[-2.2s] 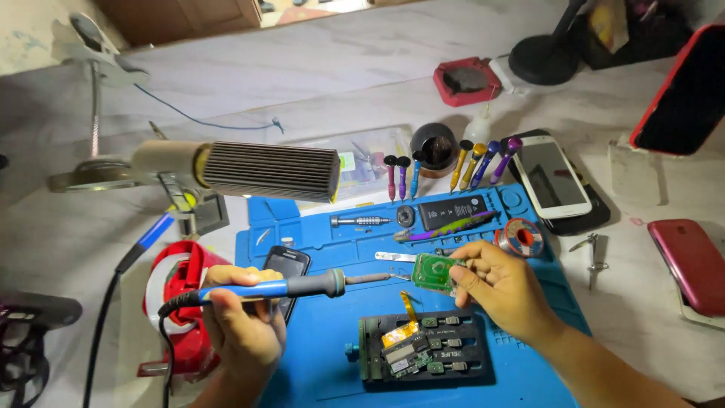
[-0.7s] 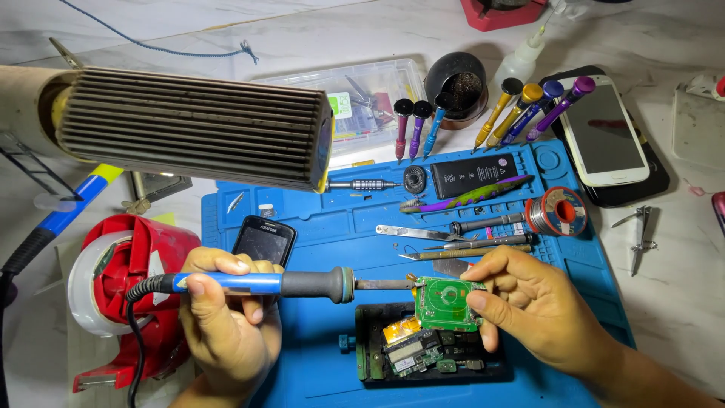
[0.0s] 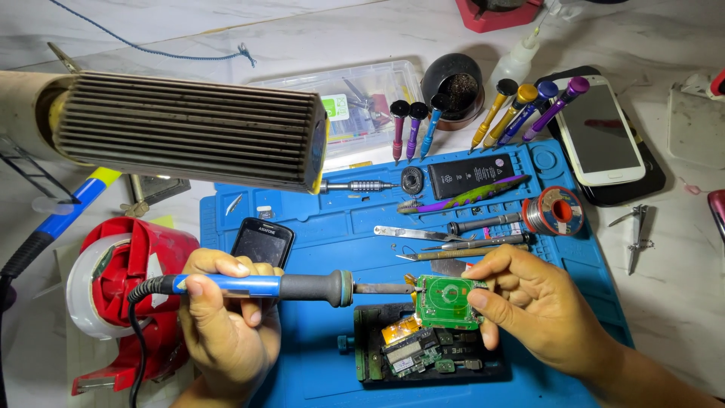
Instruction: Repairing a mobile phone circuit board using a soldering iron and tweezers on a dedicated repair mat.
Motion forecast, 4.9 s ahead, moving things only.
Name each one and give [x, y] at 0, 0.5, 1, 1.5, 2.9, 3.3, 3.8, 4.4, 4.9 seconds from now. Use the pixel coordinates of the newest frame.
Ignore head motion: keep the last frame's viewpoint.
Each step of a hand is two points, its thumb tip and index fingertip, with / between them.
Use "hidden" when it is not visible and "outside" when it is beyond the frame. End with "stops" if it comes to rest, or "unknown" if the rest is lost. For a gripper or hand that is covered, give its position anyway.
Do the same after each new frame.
left hand: [193, 279]/[239, 277] [191, 281]/[239, 277] [191, 283]/[240, 279] [192, 284]/[241, 279] [188, 288]/[237, 283] [181, 290]/[234, 281] [187, 287]/[238, 281] [179, 290]/[234, 282] [180, 293]/[233, 284]

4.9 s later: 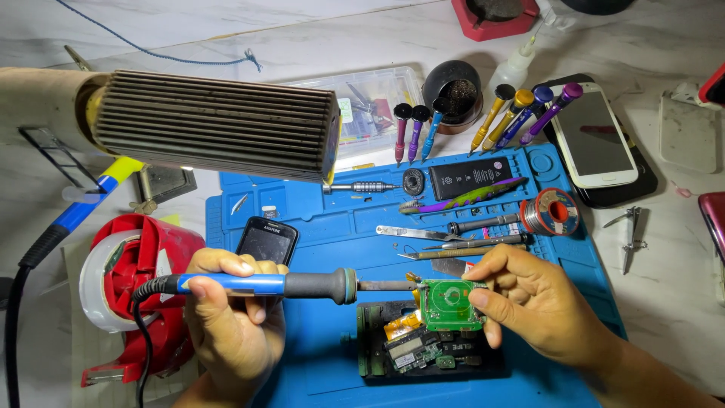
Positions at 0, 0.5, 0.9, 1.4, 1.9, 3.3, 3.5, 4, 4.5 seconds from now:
blue and grey soldering iron: [288, 286] [287, 287] [292, 292] [290, 290] [292, 295] [294, 299] [292, 297] [297, 292] [307, 305]
green phone circuit board: [452, 304] [454, 303] [456, 302] [456, 302] [457, 301] [457, 300] [457, 298] [452, 285] [453, 300]
left hand: [195, 283]/[243, 277] [194, 285]/[242, 277] [201, 282]/[249, 281] [196, 282]/[246, 279] [200, 284]/[250, 282] [206, 285]/[251, 286] [201, 285]/[249, 285] [212, 279]/[256, 279] [237, 285]/[271, 291]
right hand: [472, 298]/[466, 285] [475, 298]/[467, 284] [476, 298]/[469, 283] [476, 298]/[469, 283] [478, 296]/[471, 283] [478, 295]/[470, 281] [477, 293]/[470, 279] [473, 287]/[469, 270] [476, 299]/[470, 278]

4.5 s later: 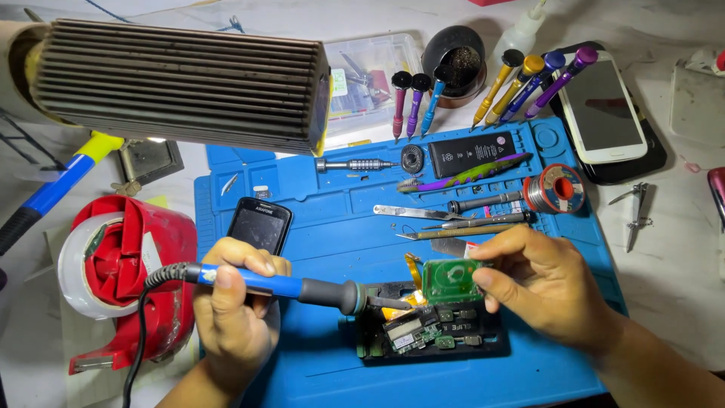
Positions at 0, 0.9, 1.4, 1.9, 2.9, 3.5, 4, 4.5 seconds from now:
blue and grey soldering iron: [302, 289] [306, 301] [305, 296] [303, 296] [311, 296] [314, 295] [286, 280] [283, 275]
green phone circuit board: [455, 281] [438, 295] [434, 297] [432, 302] [435, 297] [436, 295] [444, 284] [443, 287]
left hand: [226, 269]/[264, 274] [240, 280]/[275, 285] [239, 275]/[273, 281] [235, 277]/[270, 283] [247, 276]/[278, 284] [251, 275]/[282, 280] [200, 274]/[244, 274] [193, 273]/[239, 269]
right hand: [479, 280]/[473, 259] [460, 296]/[453, 274] [456, 295]/[451, 275] [451, 301]/[445, 281] [456, 297]/[450, 275] [457, 296]/[450, 273] [463, 279]/[456, 262] [463, 284]/[456, 267]

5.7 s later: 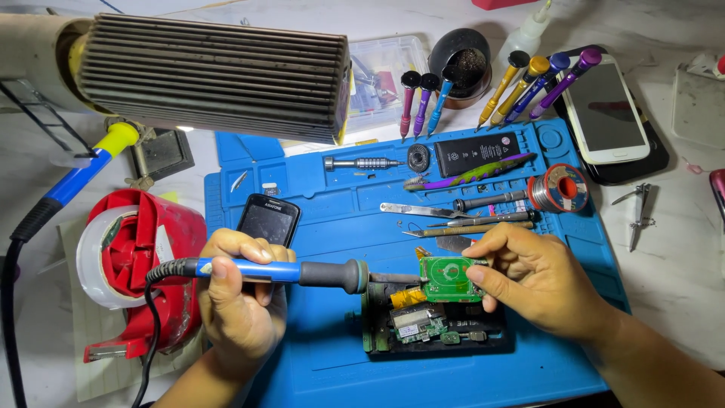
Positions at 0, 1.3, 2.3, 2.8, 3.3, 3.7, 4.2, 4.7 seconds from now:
left hand: [221, 261]/[262, 263] [234, 261]/[273, 268] [242, 260]/[278, 266] [230, 261]/[270, 265] [229, 261]/[270, 265] [234, 262]/[275, 265] stops

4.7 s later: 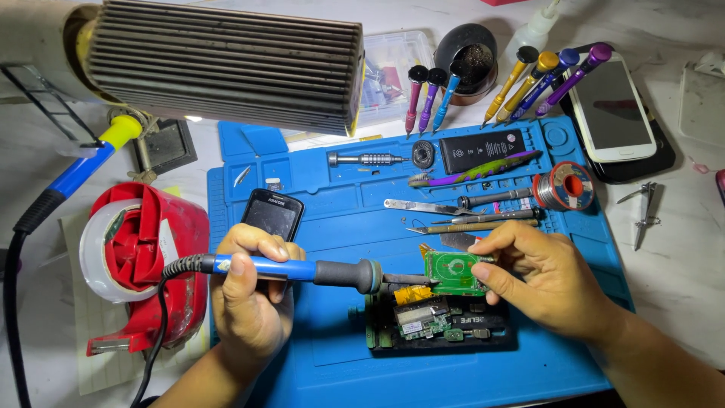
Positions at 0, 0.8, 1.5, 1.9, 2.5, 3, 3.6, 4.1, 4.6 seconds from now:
left hand: [242, 256]/[280, 261] [247, 262]/[283, 266] [244, 260]/[282, 265] [240, 260]/[279, 264] [236, 259]/[277, 263] [243, 259]/[281, 263] [256, 262]/[292, 265] [254, 266]/[289, 270] [249, 265]/[286, 268]

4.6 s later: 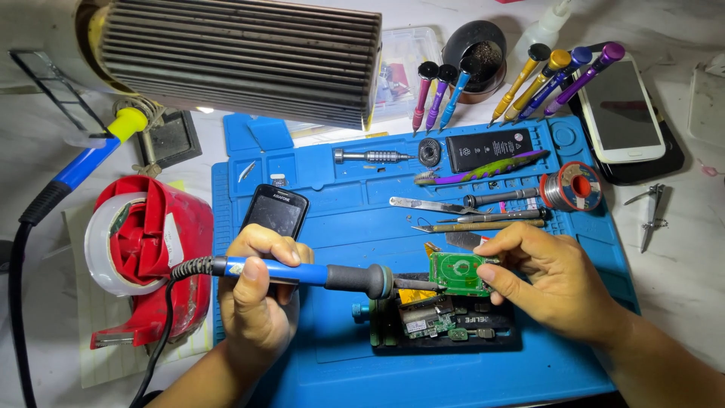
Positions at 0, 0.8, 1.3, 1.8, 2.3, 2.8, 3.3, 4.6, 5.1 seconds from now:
left hand: [257, 260]/[293, 265] [265, 258]/[298, 261] [266, 256]/[300, 260] [266, 257]/[299, 261] [258, 261]/[294, 265] [247, 263]/[284, 266] [243, 265]/[282, 266] [243, 263]/[281, 264] [249, 263]/[286, 267]

